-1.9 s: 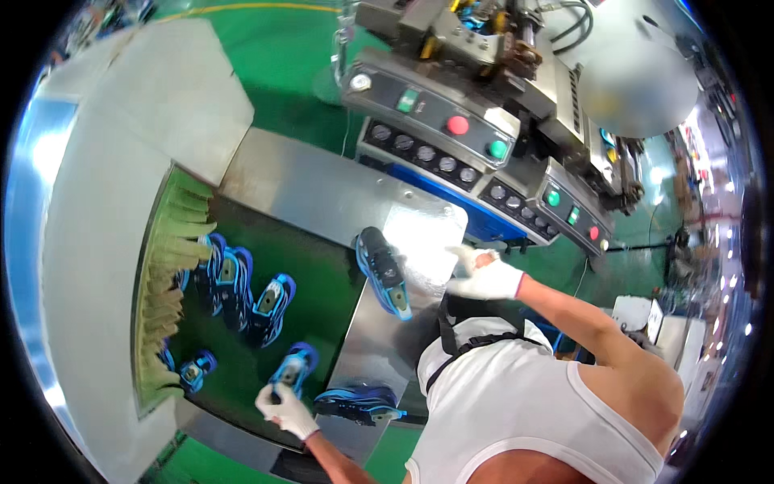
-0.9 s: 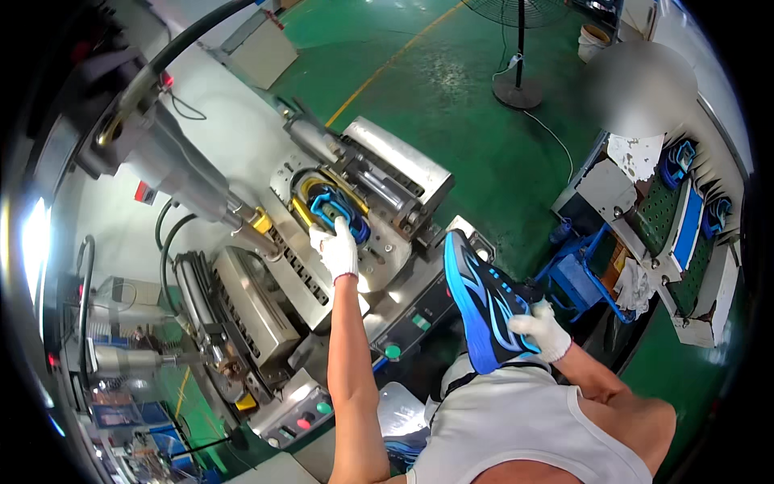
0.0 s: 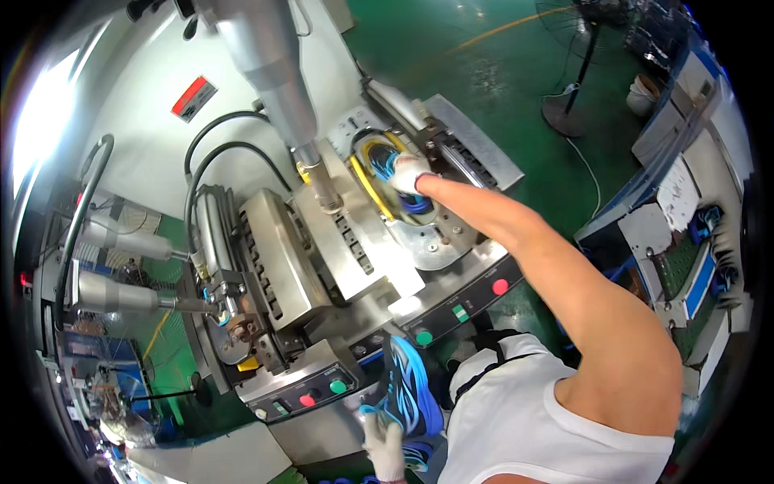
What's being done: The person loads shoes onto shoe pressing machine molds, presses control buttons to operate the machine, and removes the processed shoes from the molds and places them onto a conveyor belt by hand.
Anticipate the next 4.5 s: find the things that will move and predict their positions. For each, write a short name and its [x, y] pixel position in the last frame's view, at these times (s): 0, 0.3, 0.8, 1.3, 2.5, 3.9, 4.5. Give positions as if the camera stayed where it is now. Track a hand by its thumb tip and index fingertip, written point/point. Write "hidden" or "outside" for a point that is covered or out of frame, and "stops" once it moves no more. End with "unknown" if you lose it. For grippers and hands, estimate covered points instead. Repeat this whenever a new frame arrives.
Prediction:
black and blue sneaker: [415, 455] [415, 455] [415, 455] [403, 434] [705, 259] hidden [640, 404]
black and blue sneaker: [405, 390] [406, 421] [421, 393] [420, 389] [688, 301] hidden hidden
black and blue sneaker: [400, 469] [400, 469] [400, 469] [400, 469] hidden [418, 458] [406, 410]
left hand: [393, 425]/[372, 411] [415, 433]/[394, 441] [449, 393]/[425, 404] [437, 423]/[417, 431] [649, 257]/[643, 221] [404, 481]/[403, 483] [388, 452]/[362, 451]
right hand: [393, 174]/[401, 168] [395, 178]/[403, 169] [452, 306]/[429, 290] [429, 407]/[430, 384] [683, 312]/[696, 319] [491, 381]/[478, 359] [421, 442]/[424, 419]

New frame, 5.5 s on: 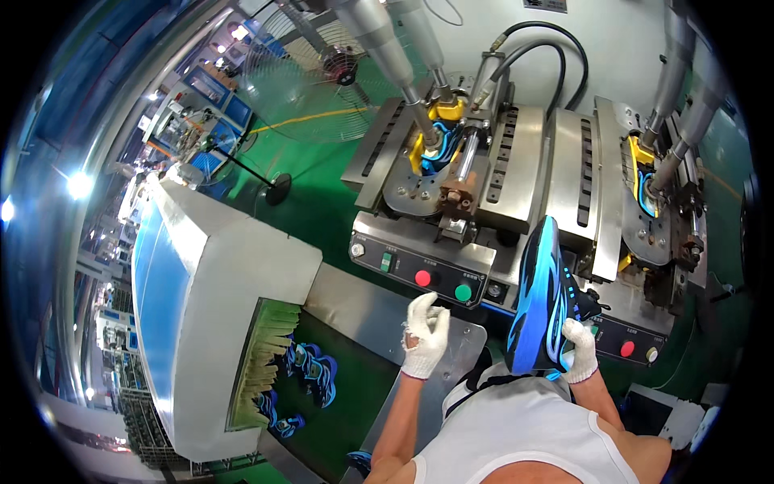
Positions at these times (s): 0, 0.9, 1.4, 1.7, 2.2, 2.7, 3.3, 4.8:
black and blue sneaker: [438, 145] [437, 150] [415, 160] [376, 262] [391, 376] [403, 374] [398, 384] [398, 384]
black and blue sneaker: [547, 300] [548, 274] [525, 251] [431, 177] [462, 152] [471, 149] [442, 135] [442, 135]
black and blue sneaker: [287, 426] [287, 426] [287, 426] [287, 426] [287, 426] [287, 426] [287, 426] [504, 350]
left hand: [445, 313]/[435, 295] [440, 165]/[418, 140] [414, 171]/[386, 145] [378, 285]/[348, 262] [403, 394]/[387, 391] [423, 392]/[402, 386] [335, 419]/[324, 422] [541, 317]/[557, 289]
right hand: [563, 325]/[553, 314] [544, 331]/[547, 290] [529, 295]/[532, 266] [450, 185]/[450, 182] [457, 151]/[463, 148] [460, 146]/[461, 145] [504, 296]/[513, 267] [524, 377]/[532, 352]

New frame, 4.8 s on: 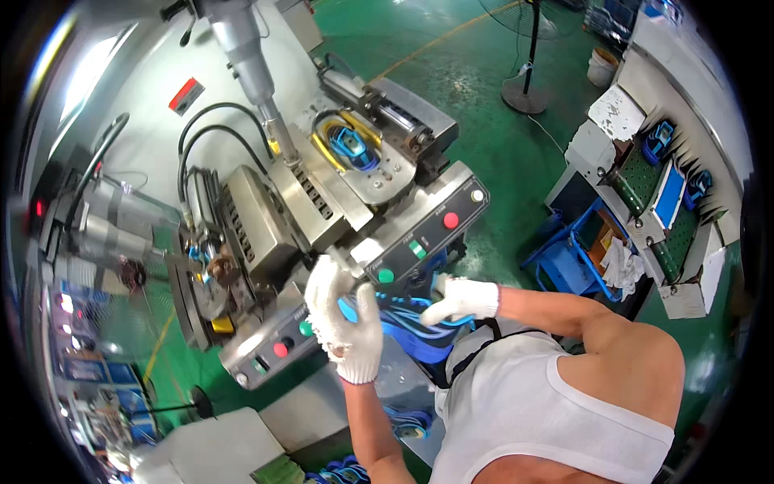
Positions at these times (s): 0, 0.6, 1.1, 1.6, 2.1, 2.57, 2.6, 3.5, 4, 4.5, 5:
black and blue sneaker: [351, 145] [340, 148] [348, 195] [400, 396] [407, 375] [407, 379] [404, 376] [532, 252] [670, 218] [687, 218] hidden
black and blue sneaker: [409, 422] [409, 422] [409, 422] [409, 422] [409, 422] [404, 416] [404, 408] [488, 259] [641, 147] [656, 164] [656, 164]
black and blue sneaker: [405, 324] [496, 255] [399, 158] [354, 142] [336, 181] stops
left hand: [359, 288]/[334, 264] [337, 158]/[314, 160] [336, 241]/[323, 235] [408, 409]/[387, 423] [437, 369]/[421, 386] [441, 401]/[425, 417] [443, 396]/[427, 413] [481, 295]/[454, 284] [618, 173]/[600, 144] [536, 269]/[524, 259] [372, 481]/outside
right hand: [428, 323]/[419, 301] [520, 242]/[510, 228] [420, 167]/[420, 163] [353, 150]/[357, 144] [411, 260]/[386, 239] [438, 381]/[420, 351] [432, 382]/[415, 355] [532, 268]/[541, 249] [666, 221]/[681, 225] [627, 205]/[631, 192] [482, 281]/[471, 262]

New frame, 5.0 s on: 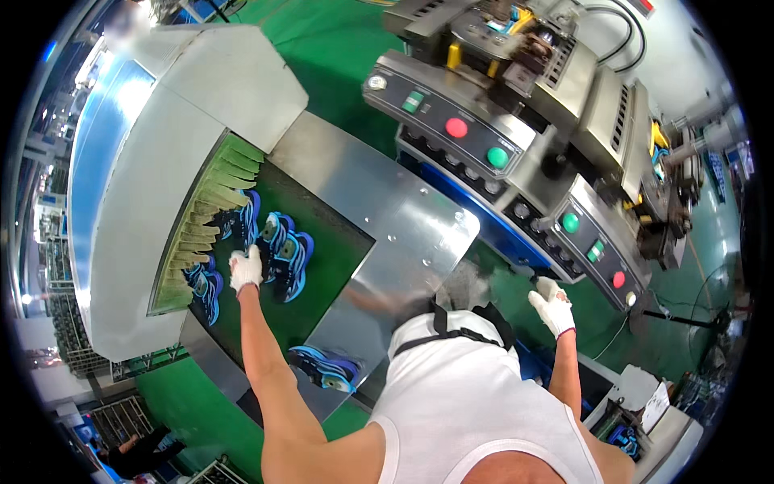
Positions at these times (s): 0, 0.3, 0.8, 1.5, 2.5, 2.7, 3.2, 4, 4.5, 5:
black and blue sneaker: [505, 23] [505, 23] [505, 23] [505, 23] [457, 31] [458, 41] [422, 45] [377, 258] [372, 264] [355, 272]
black and blue sneaker: [291, 266] [288, 263] [361, 222] [585, 173] [591, 143] [585, 153] [529, 82] [509, 60] [485, 27] [485, 27]
left hand: [250, 250]/[240, 260] [284, 267]/[277, 270] [387, 244]/[384, 233] [431, 139]/[423, 117] [460, 52]/[436, 35] [462, 48]/[434, 31] [403, 80]/[371, 73] [388, 290]/[364, 283] [395, 291]/[371, 276] [209, 302]/[196, 314]
right hand: [530, 297]/[541, 280] [503, 298]/[514, 279] [386, 257]/[381, 232] [567, 214]/[554, 191] [577, 193]/[560, 167] [572, 205]/[561, 180] [522, 111]/[517, 108] [497, 46]/[501, 53] [489, 180]/[495, 142] [521, 266]/[537, 228]

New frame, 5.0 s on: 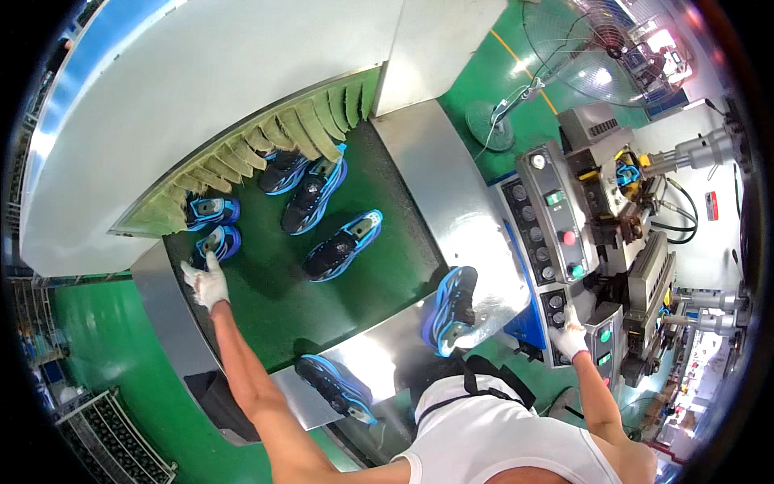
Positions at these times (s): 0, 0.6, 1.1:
black and blue sneaker: [216, 247] [267, 284] [537, 252]
left hand: [205, 250]/[178, 257] [267, 295]/[258, 286] [600, 312]/[608, 297]
right hand: [548, 339]/[567, 315] [480, 336]/[492, 301] [571, 317]/[576, 297]

